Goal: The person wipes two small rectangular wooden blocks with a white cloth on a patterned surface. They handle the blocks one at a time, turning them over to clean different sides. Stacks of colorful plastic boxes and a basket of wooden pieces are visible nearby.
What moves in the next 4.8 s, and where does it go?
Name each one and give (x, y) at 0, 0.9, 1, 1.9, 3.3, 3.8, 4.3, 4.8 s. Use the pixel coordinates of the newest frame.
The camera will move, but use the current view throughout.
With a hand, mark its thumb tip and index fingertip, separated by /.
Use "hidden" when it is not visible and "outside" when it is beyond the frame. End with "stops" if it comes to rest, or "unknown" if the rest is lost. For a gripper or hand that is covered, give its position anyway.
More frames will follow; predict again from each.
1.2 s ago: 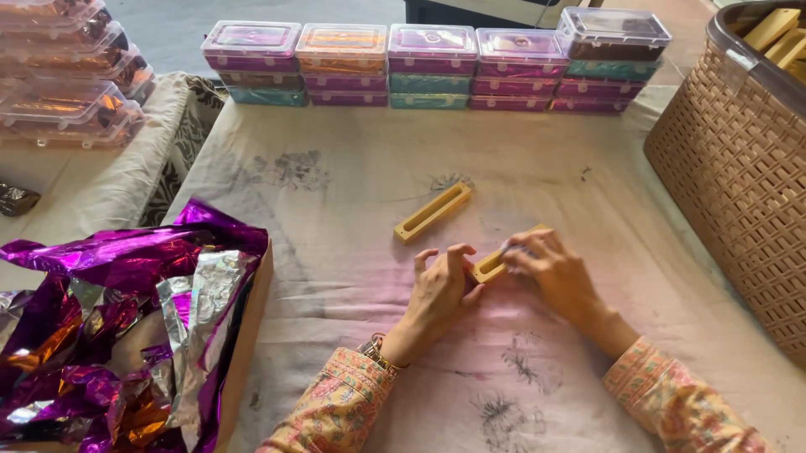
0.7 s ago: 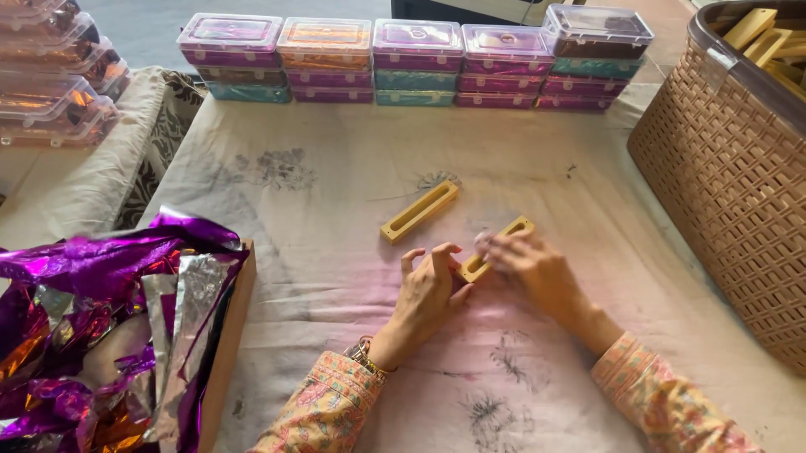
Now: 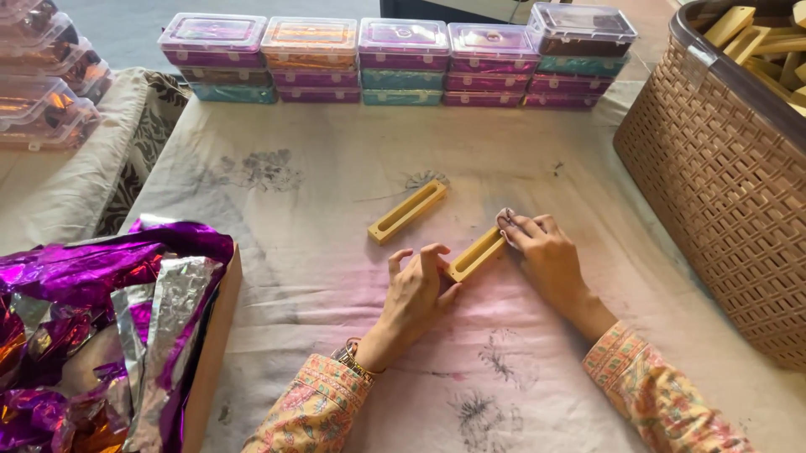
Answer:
small white cloth: (506, 221) (489, 233) (467, 255) (503, 237) (502, 225) (513, 220) (500, 230) (490, 236)
right hand: (512, 244)/(500, 219) (499, 256)/(482, 237) (484, 277)/(462, 258) (501, 256)/(490, 237) (508, 245)/(494, 226) (519, 238)/(506, 222) (503, 251)/(491, 233) (499, 255)/(483, 239)

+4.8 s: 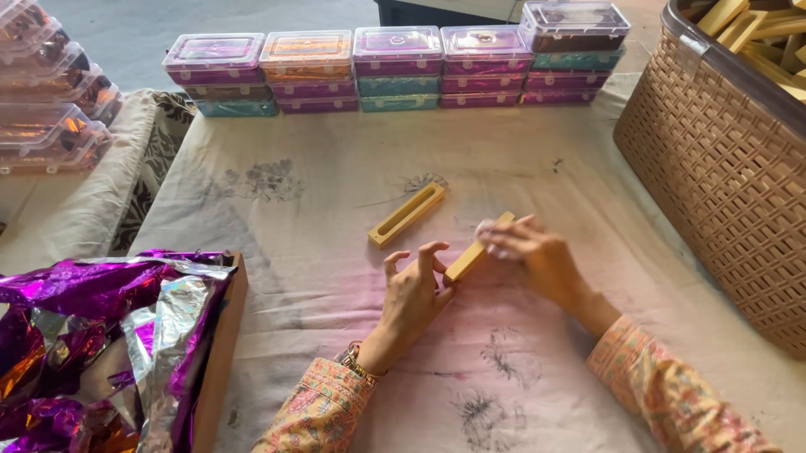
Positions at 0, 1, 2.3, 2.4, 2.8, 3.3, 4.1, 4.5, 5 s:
slotted wooden block: (405, 214) (405, 214) (405, 214) (405, 214) (405, 214) (405, 214) (407, 212) (418, 213) (466, 238)
small white cloth: (489, 233) (452, 264) (494, 232) (507, 227) (492, 243) (491, 245) (541, 204) stops
left hand: (455, 283)/(443, 245) (452, 279)/(442, 243) (451, 280)/(439, 243) (451, 281)/(439, 243) (452, 268)/(446, 263) (460, 282)/(451, 257) (414, 246)/(409, 233) (391, 228)/(392, 216) (414, 241)/(417, 234)
right hand: (498, 252)/(482, 237) (468, 287)/(457, 266) (498, 249)/(484, 230) (515, 243)/(499, 221) (500, 258)/(487, 242) (481, 269)/(479, 251) (517, 233)/(520, 206) (494, 249)/(501, 209) (503, 240)/(511, 220)

